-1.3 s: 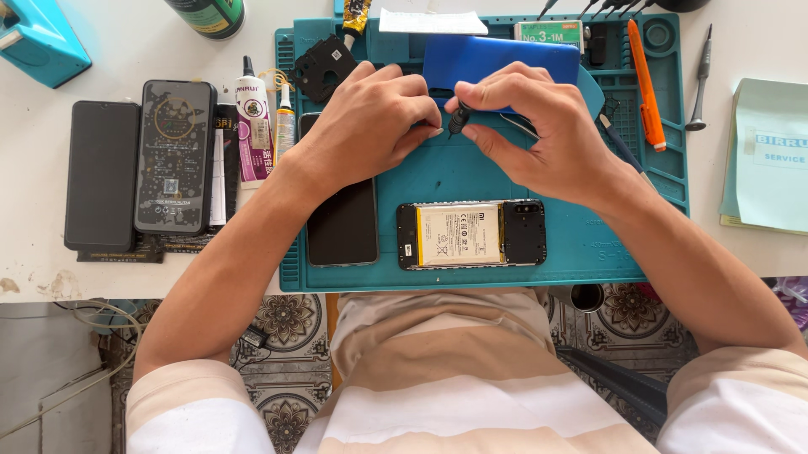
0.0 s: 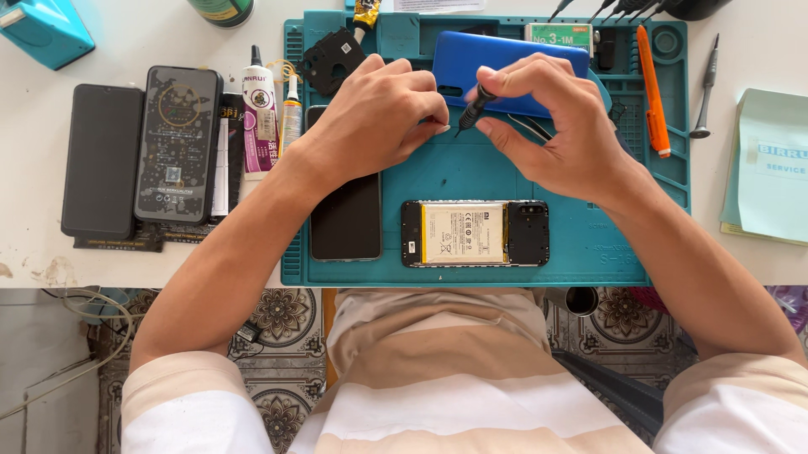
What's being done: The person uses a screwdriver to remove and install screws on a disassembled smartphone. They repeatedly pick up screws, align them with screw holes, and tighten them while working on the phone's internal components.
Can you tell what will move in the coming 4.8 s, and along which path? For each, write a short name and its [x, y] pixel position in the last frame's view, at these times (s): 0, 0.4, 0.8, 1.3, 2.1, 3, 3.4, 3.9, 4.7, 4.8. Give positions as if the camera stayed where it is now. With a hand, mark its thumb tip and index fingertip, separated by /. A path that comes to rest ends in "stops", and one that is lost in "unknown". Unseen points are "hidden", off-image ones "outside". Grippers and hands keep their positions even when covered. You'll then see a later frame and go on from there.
dark grey precision screwdriver: [473, 110] [473, 109] [474, 109] [470, 108] [473, 113] [469, 117] [473, 113] [471, 117] [530, 73] [530, 72]
left hand: [433, 133]/[435, 125] [440, 138]/[443, 128] [435, 127]/[442, 119] [447, 133]/[463, 107] [450, 98]/[445, 110] [458, 113]/[442, 112] [468, 127]/[465, 107] [470, 143]/[439, 117] [455, 135]/[442, 121] [454, 138]/[441, 119]
right hand: [480, 125]/[487, 93] [478, 130]/[487, 97] [477, 128]/[483, 87] [475, 133]/[480, 91] [480, 106]/[488, 96] [475, 112]/[485, 104] [477, 111]/[484, 100] [474, 115]/[483, 105] [549, 49]/[558, 34] [551, 48]/[559, 35]

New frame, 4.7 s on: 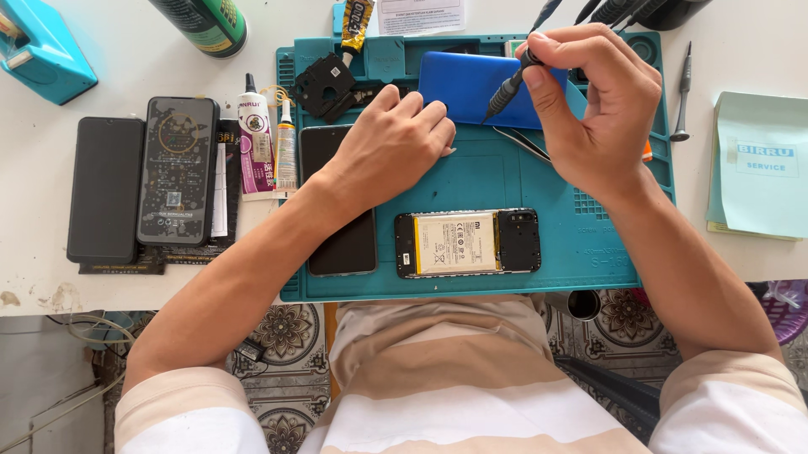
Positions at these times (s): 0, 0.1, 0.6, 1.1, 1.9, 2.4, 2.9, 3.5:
dark grey precision screwdriver: [509, 88] [509, 88] [493, 104] [470, 125] [515, 91] [514, 94] [511, 93] [430, 205]
left hand: [444, 149]/[431, 136] [443, 152]/[429, 135] [430, 98]/[416, 97] [429, 90]/[415, 90] [447, 107]/[443, 131] [447, 109]/[443, 132] [448, 113]/[446, 132] [439, 93]/[444, 111]
right hand: [526, 65]/[533, 52] [527, 64]/[533, 52] [510, 79]/[517, 72] [476, 113]/[485, 96] [501, 108]/[568, 77] [500, 109]/[565, 78] [496, 107]/[561, 78] [438, 220]/[447, 173]

